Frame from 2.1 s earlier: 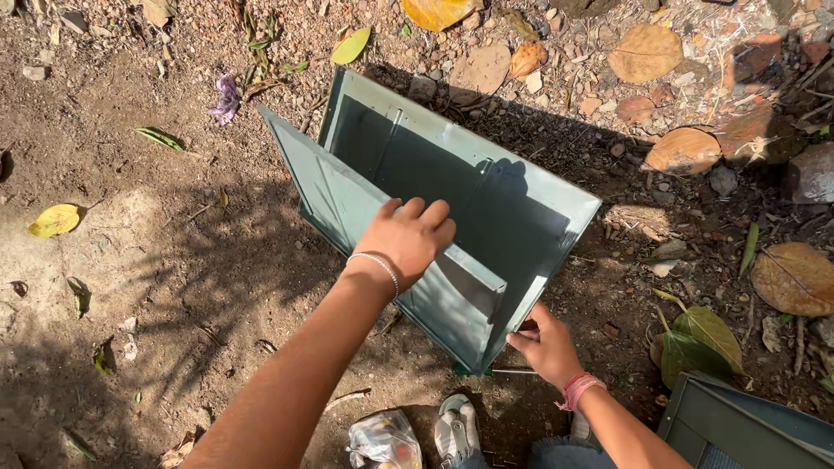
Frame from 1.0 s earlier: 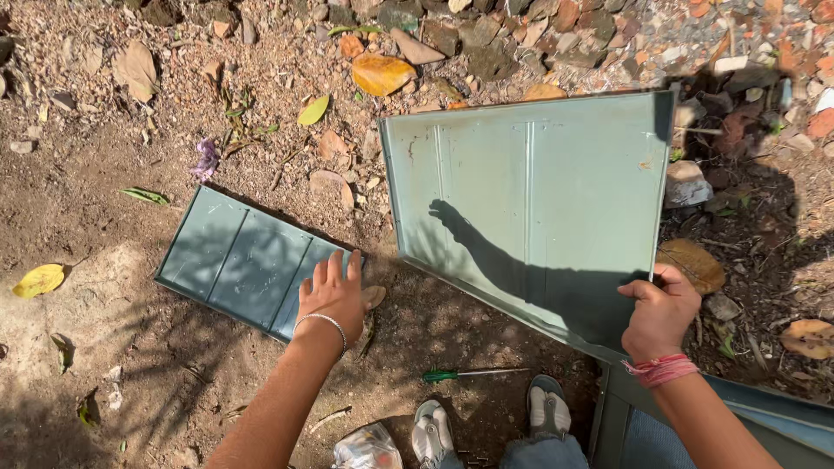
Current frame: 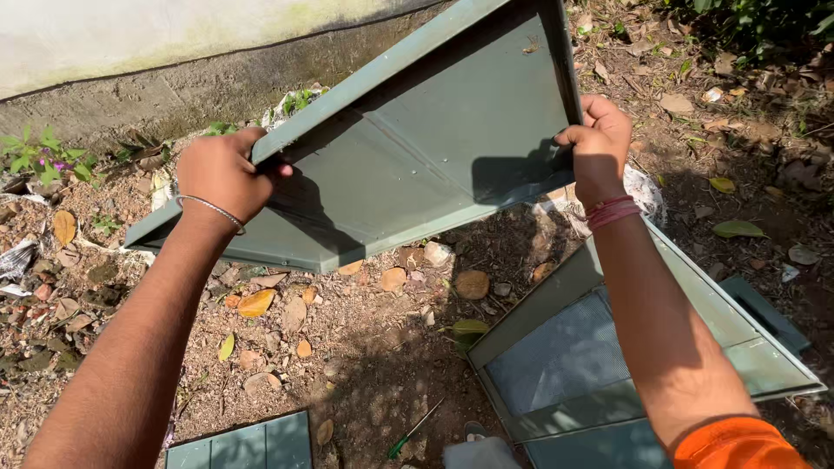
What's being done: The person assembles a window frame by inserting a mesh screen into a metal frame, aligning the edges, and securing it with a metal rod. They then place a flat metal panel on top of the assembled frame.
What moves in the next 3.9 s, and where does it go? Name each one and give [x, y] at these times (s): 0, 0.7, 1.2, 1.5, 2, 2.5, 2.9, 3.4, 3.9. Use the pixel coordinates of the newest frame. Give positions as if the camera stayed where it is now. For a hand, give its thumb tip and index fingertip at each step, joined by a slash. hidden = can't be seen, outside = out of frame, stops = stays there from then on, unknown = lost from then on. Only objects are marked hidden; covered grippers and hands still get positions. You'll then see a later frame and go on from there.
large grey-green metal panel: [404, 150] [585, 141] [718, 204] [684, 302] [660, 337] [664, 284] [708, 248] [677, 276] [641, 271]
upright metal frame with mesh screen: [612, 345] [612, 345] [639, 383] [639, 412] [587, 417] [583, 439] [618, 448] stops
left hand: [288, 169]/[270, 151] [597, 120]/[594, 126] [749, 185]/[754, 178] [709, 306]/[705, 302] [681, 335]/[699, 315] [594, 373]/[516, 326] [516, 333]/[513, 311] [485, 271]/[468, 293] [501, 309]/[501, 333]
right hand: [567, 138]/[566, 116] [788, 281]/[797, 274] [679, 394]/[674, 387] [667, 429]/[652, 382] [723, 335]/[723, 344] [741, 327]/[753, 338] [788, 308]/[795, 313] [791, 331]/[760, 324] [742, 378]/[686, 356]

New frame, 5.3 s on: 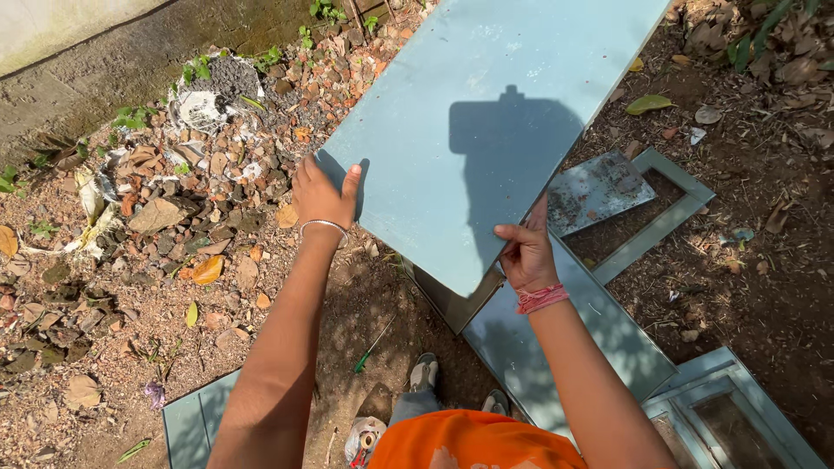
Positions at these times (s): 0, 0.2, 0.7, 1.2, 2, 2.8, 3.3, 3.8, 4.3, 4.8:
large grey-green metal panel: [489, 117] [485, 116] [510, 91] [514, 107] [475, 132] [484, 114] [505, 118] [509, 138] [510, 130] [521, 133]
left hand: [361, 167]/[306, 152] [346, 143]/[317, 147] [373, 114]/[347, 110] [392, 119]/[363, 114] [387, 122]/[362, 134] [380, 126]/[363, 139] [405, 122]/[385, 131] [415, 125]/[390, 133] [374, 108]/[390, 130] [382, 104]/[399, 126]
right hand: [495, 230]/[530, 172] [492, 233]/[530, 174] [516, 231]/[531, 189] [515, 220]/[557, 168] [456, 281]/[520, 232] [482, 286]/[494, 275] [491, 300]/[494, 280] [495, 246]/[508, 259] [491, 251]/[504, 260] [501, 248]/[515, 256]

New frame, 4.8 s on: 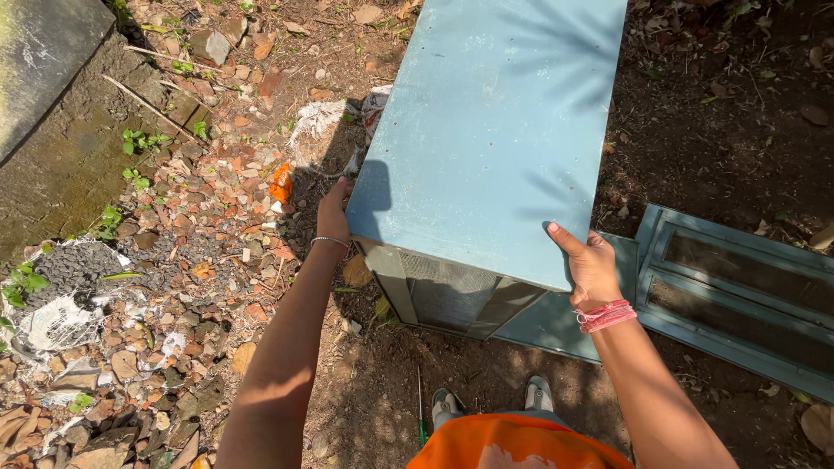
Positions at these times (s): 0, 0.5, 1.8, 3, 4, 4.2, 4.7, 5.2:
large grey-green metal panel: [495, 128] [484, 137] [492, 135] [453, 145] [455, 108] [460, 117] [467, 120] [477, 120]
left hand: [340, 179]/[362, 190] [320, 200]/[342, 208] [345, 220]/[353, 230] [326, 213]/[336, 245] [481, 246]/[463, 182] [507, 255]/[510, 198] [509, 253]/[501, 198] [594, 190]/[564, 128]
right hand: [553, 227]/[559, 227] [541, 231]/[546, 230] [541, 225]/[546, 225] [523, 210]/[530, 220] [526, 203]/[529, 199] [530, 201]/[530, 199] [527, 199]/[529, 198] [526, 219]/[531, 213]

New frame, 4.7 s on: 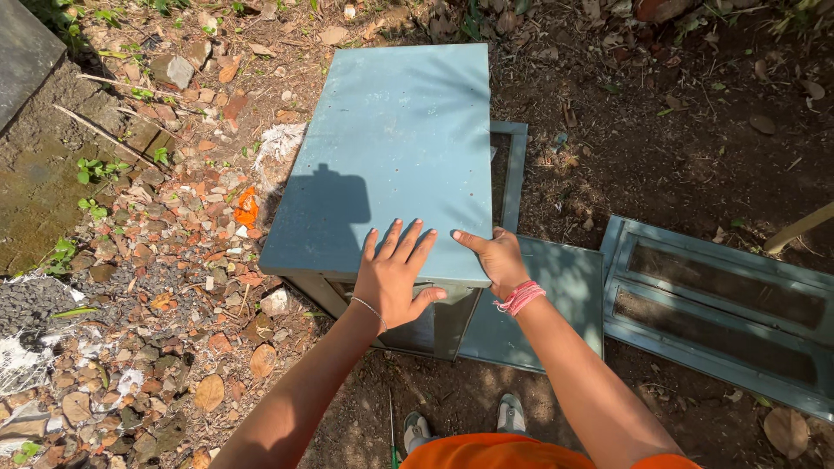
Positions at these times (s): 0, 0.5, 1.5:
left hand: [440, 289]/[430, 234] [522, 222]/[489, 162] [476, 225]/[480, 163]
right hand: [458, 233]/[464, 229] [459, 253]/[465, 245] [459, 304]/[459, 262]

